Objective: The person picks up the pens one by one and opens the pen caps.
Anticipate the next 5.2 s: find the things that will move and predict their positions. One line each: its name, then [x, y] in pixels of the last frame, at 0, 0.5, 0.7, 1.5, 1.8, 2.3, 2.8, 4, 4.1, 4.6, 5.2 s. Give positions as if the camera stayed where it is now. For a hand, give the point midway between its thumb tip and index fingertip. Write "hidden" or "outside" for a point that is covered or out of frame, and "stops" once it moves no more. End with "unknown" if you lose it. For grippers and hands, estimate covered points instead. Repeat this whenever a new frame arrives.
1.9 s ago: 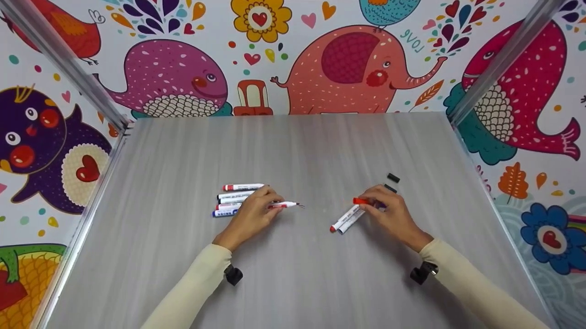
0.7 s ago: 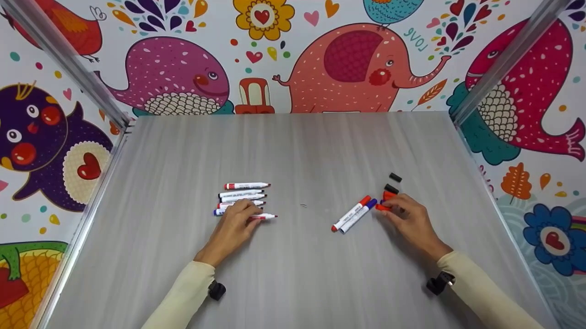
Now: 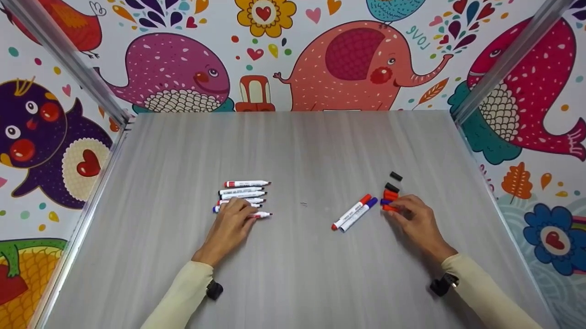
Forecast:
left hand: [256, 219] [255, 218] [255, 217] [256, 216] [256, 215] [258, 216] [269, 215] [310, 220] [313, 220] [324, 221] [336, 227]
right hand: [388, 215] [390, 216] [389, 215] [389, 213] [389, 213] [389, 213] [389, 209] [375, 203] [375, 203] [371, 201] [367, 204]

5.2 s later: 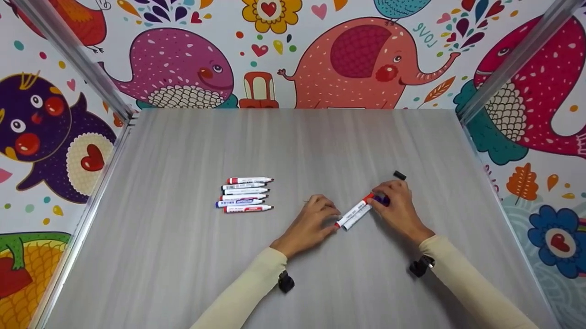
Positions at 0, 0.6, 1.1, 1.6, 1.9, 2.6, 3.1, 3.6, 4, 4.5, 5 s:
white marker with red end: [353, 212] [353, 212] [353, 210] [349, 222] [345, 231] [334, 225] [323, 221] stops
red marker cap: [369, 197] [368, 197] [369, 194] [359, 197] [353, 201] [351, 202] [346, 215] [343, 221] [345, 219] [346, 219] [341, 222]
left hand: [339, 226] [343, 228] [343, 227] [344, 235] [347, 240] [343, 231] [335, 229] stops
right hand: [370, 202] [369, 203] [369, 198] [357, 202] [350, 205] [345, 205] [339, 218] [334, 227] stops

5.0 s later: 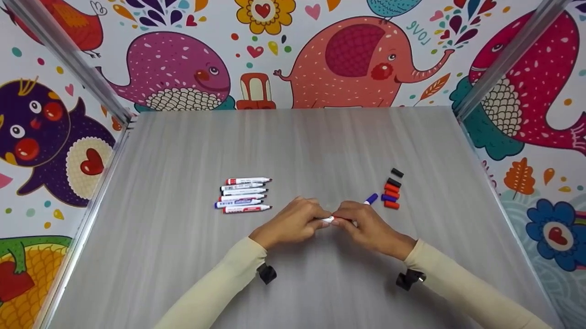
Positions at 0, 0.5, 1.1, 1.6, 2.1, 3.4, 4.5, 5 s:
white marker with red end: [321, 220] [317, 216] [299, 209] [286, 210] [272, 212] [254, 214] stops
red marker cap: [339, 220] [346, 212] [357, 202] [362, 200] [372, 202] [389, 205] stops
left hand: [330, 228] [326, 221] [306, 216] [292, 216] [277, 218] [257, 219] stops
right hand: [329, 228] [338, 221] [350, 210] [357, 207] [368, 209] [384, 211] [387, 213] [388, 213]

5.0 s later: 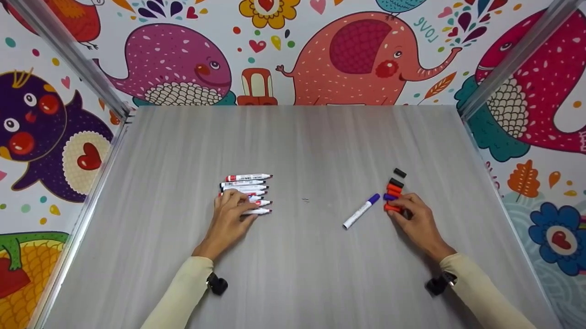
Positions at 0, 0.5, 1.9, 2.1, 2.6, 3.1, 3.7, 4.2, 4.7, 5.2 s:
white marker with blue tip: [358, 214] [358, 214] [358, 214] [358, 214] [358, 214] [358, 214] [358, 214] [356, 213] [353, 217] [348, 222]
blue marker cap: [374, 198] [374, 198] [374, 198] [374, 198] [374, 198] [374, 198] [371, 196] [369, 195] [367, 194] [357, 194]
left hand: [257, 216] [258, 215] [299, 221] [306, 223] [318, 225] [331, 226] [345, 230] stops
right hand: [390, 214] [388, 214] [384, 207] [382, 205] [379, 204] [377, 202] [375, 203] [369, 202] [367, 200] [357, 199]

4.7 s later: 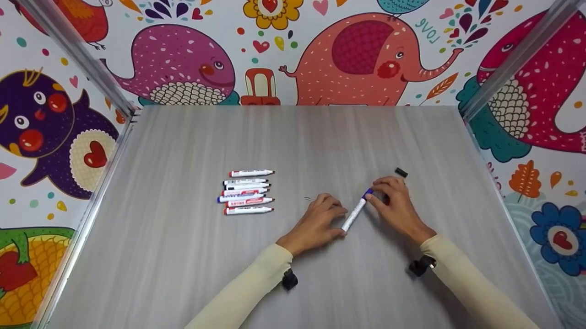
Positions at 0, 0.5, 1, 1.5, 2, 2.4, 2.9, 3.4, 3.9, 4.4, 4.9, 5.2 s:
white marker with blue tip: [354, 215] [349, 219] [345, 225] [334, 218] [330, 213] [326, 211] [321, 207] [324, 206] [328, 209] [328, 207] [317, 203] [310, 201]
blue marker cap: [368, 193] [358, 193] [353, 197] [351, 198] [351, 201] [350, 203] [345, 206] [346, 206] [346, 207] [346, 205] [361, 195] [360, 197]
left hand: [347, 227] [347, 231] [346, 234] [341, 224] [335, 219] [333, 217] [331, 213] [332, 212] [335, 216] [336, 212] [323, 211] [317, 208]
right hand: [368, 199] [358, 198] [351, 202] [346, 200] [344, 205] [342, 207] [336, 212] [334, 215] [335, 216] [341, 212] [351, 202] [355, 204]

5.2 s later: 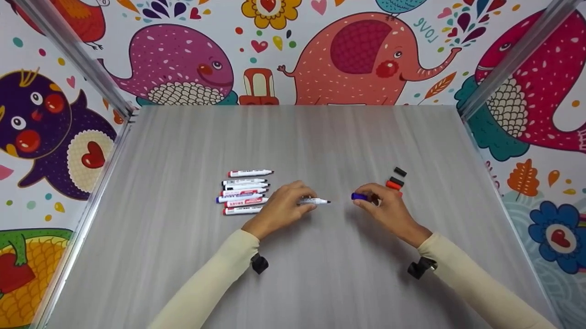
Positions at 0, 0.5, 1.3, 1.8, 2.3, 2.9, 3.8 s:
white marker with blue tip: [309, 201] [297, 201] [279, 208] [271, 211] [266, 212] stops
blue marker cap: [359, 196] [365, 200] [372, 206] [378, 211] [384, 213] [388, 213] [391, 213]
left hand: [316, 207] [300, 205] [281, 213] [272, 216] [268, 217] stops
right hand: [354, 204] [361, 208] [368, 214] [376, 218] [380, 220] [385, 219] [389, 219]

